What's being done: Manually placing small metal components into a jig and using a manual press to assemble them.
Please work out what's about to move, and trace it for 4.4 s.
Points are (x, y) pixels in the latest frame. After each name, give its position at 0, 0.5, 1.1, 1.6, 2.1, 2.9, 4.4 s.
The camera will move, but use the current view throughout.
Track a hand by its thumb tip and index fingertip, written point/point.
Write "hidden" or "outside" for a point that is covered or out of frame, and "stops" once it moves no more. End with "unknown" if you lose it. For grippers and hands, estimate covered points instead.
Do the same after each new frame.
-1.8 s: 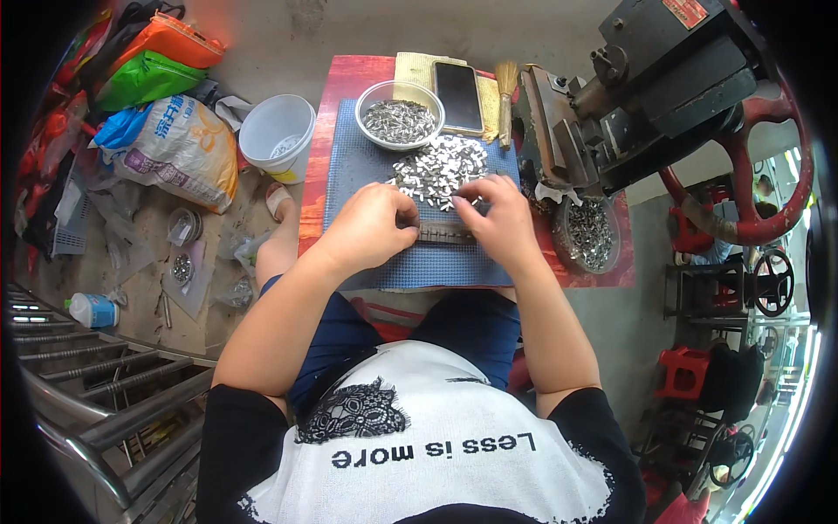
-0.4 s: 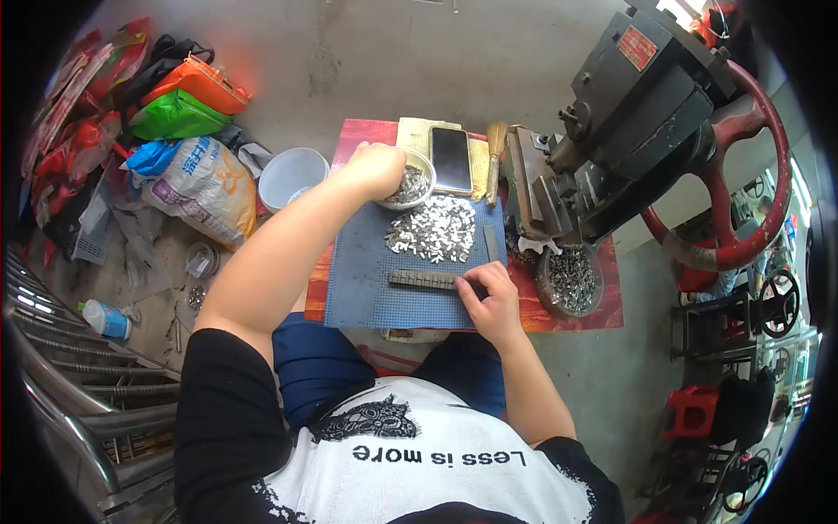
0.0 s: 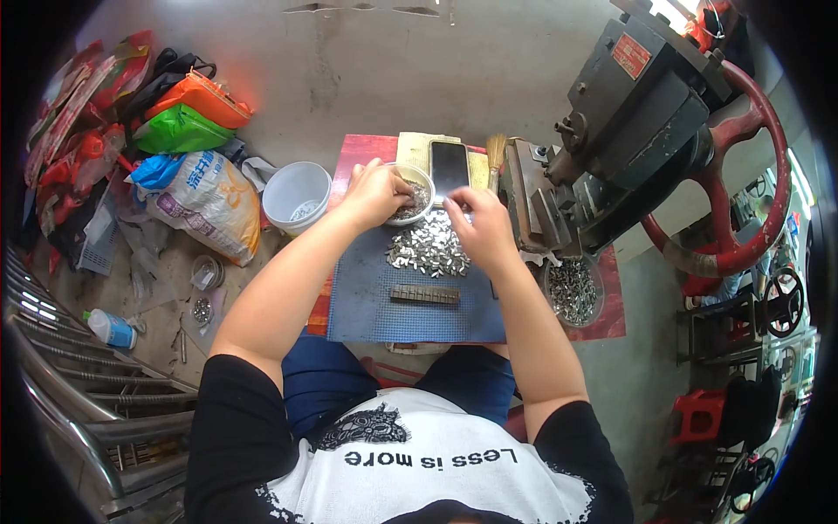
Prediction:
slotted metal jig bar: (424, 295) (424, 295) (424, 295) (424, 295) (424, 295) (395, 290) (405, 292)
pinch of small metal components: (407, 200) (405, 177) (404, 174) (404, 179) (408, 176) (402, 279) (422, 285)
left hand: (408, 205)/(408, 194) (404, 198)/(408, 191) (403, 192)/(404, 185) (404, 198)/(397, 188) (408, 193)/(398, 183) (399, 299)/(387, 282) (405, 297)/(392, 287)
right hand: (446, 204)/(451, 206) (407, 186)/(409, 185) (405, 176)/(409, 179) (404, 183)/(407, 186) (409, 175)/(409, 182) (404, 278)/(412, 270) (423, 286)/(430, 277)

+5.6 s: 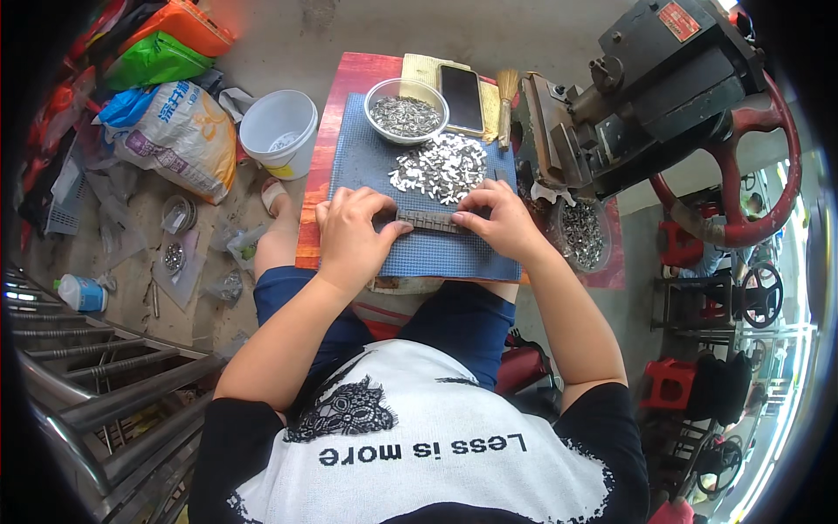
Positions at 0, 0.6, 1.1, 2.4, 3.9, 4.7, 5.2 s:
slotted metal jig bar: (426, 220) (426, 223) (430, 222) (563, 151) (565, 154) (558, 130) (565, 155)
flat grey metal cover strip: hidden hidden (497, 184) (583, 146) stops
pinch of small metal components: (453, 217) (447, 97) hidden hidden hidden hidden hidden
left hand: (408, 226)/(392, 216) (407, 230)/(393, 217) (397, 218)/(388, 209) (568, 195)/(554, 106) (573, 197)/(547, 100) (569, 158)/(546, 73) (571, 198)/(546, 102)
right hand: (455, 221)/(461, 214) (447, 98)/(453, 97) (495, 202)/(505, 196) (577, 162)/(586, 161) (702, 210)/(726, 242) (720, 214)/(733, 223) (711, 213)/(722, 223)

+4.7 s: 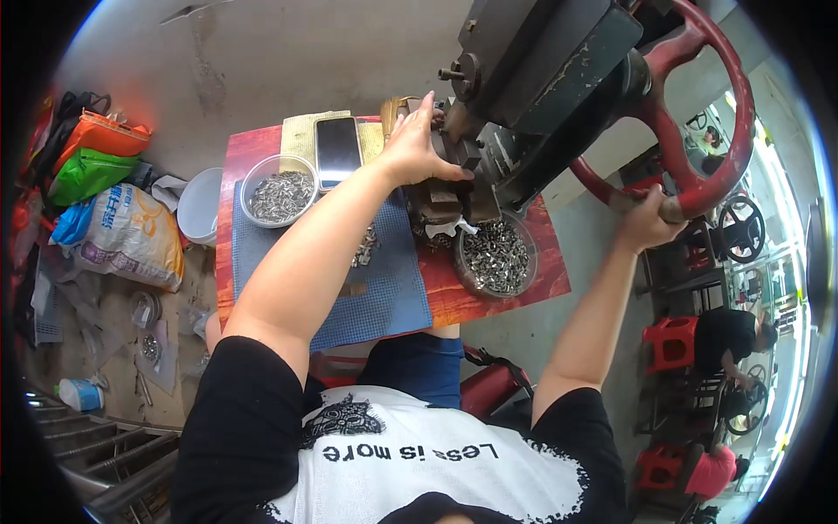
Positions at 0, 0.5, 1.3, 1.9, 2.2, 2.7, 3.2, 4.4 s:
slotted metal jig bar: (452, 152) (457, 180) (518, 225) (402, 261) (337, 292) stops
flat grey metal cover strip: (463, 176) (463, 177) (419, 215) (388, 242) stops
left hand: (467, 179)/(427, 93) (475, 224)/(423, 130) (454, 271)/(431, 172) unknown
right hand: (662, 184)/(681, 188) (652, 184)/(669, 192) (513, 234)/(523, 226) (404, 271)/(405, 250) (336, 301)/(338, 279) (352, 270)/(353, 261) (383, 275)/(384, 267) (372, 266)/(375, 259)

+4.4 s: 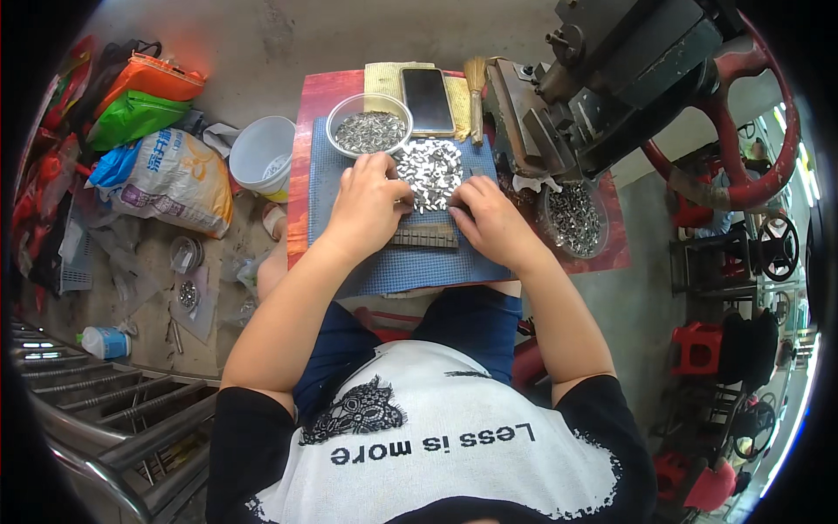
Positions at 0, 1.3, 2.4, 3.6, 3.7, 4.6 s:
left hand: (402, 206)/(408, 199) (387, 236)/(384, 230) (403, 214)/(405, 207) (395, 241)/(392, 227) (395, 242)/(394, 232) (399, 203)/(401, 197)
right hand: (456, 213)/(459, 206) (440, 242)/(441, 233) (435, 238)/(435, 228) (434, 217)/(436, 208) (435, 220)/(436, 211) (432, 201)/(436, 195)

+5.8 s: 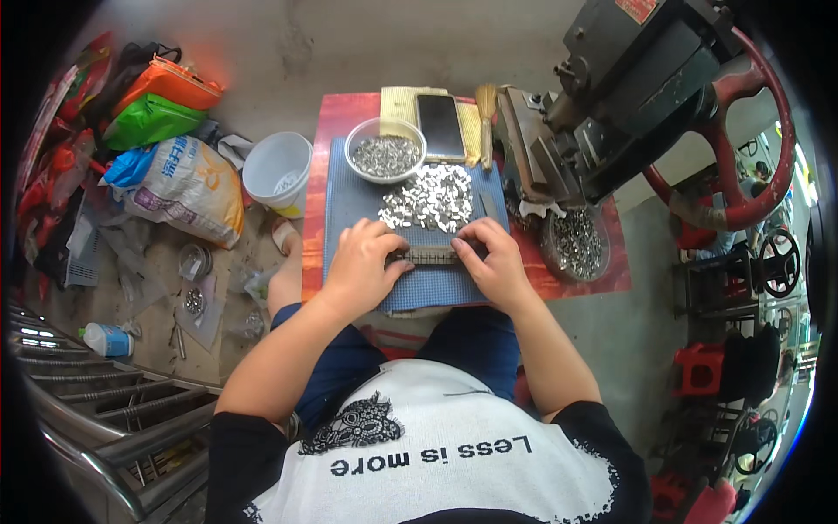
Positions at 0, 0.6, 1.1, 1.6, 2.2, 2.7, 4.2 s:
slotted metal jig bar: (429, 255) (427, 253) (428, 253) (428, 253) (428, 253) (428, 253) (394, 245)
pinch of small metal components: hidden hidden (396, 141) (383, 139) (383, 137) (386, 135) (395, 238)
left hand: (406, 267)/(402, 248) (395, 161)/(396, 148) (399, 155)/(400, 146) (384, 152)/(389, 138) (387, 156)/(383, 147) (389, 148)/(382, 142) (404, 255)/(388, 241)
right hand: (457, 243)/(462, 238) (460, 239)/(466, 240) (395, 143)/(406, 143) (385, 139)/(400, 141) (381, 140)/(389, 142) (385, 132)/(393, 138) (399, 240)/(407, 230)

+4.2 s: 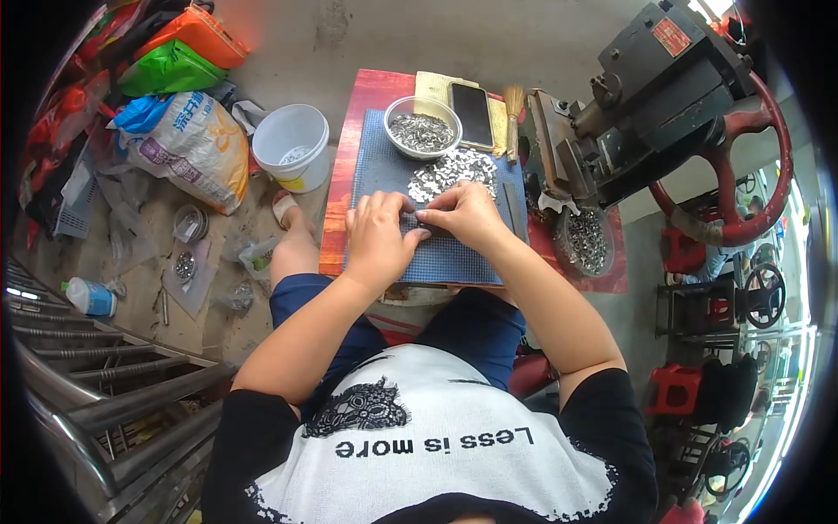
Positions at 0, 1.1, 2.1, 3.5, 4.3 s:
slotted metal jig bar: (416, 221) (427, 225) (445, 229) stops
flat grey metal cover strip: (515, 210) (515, 210) hidden hidden (448, 225)
pinch of small metal components: (416, 215) (427, 220) (465, 225) (463, 124) hidden
right hand: (420, 217)/(428, 209) (431, 222)/(438, 214) (467, 227)/(474, 221) (462, 126)/(463, 128) (473, 241)/(473, 225)

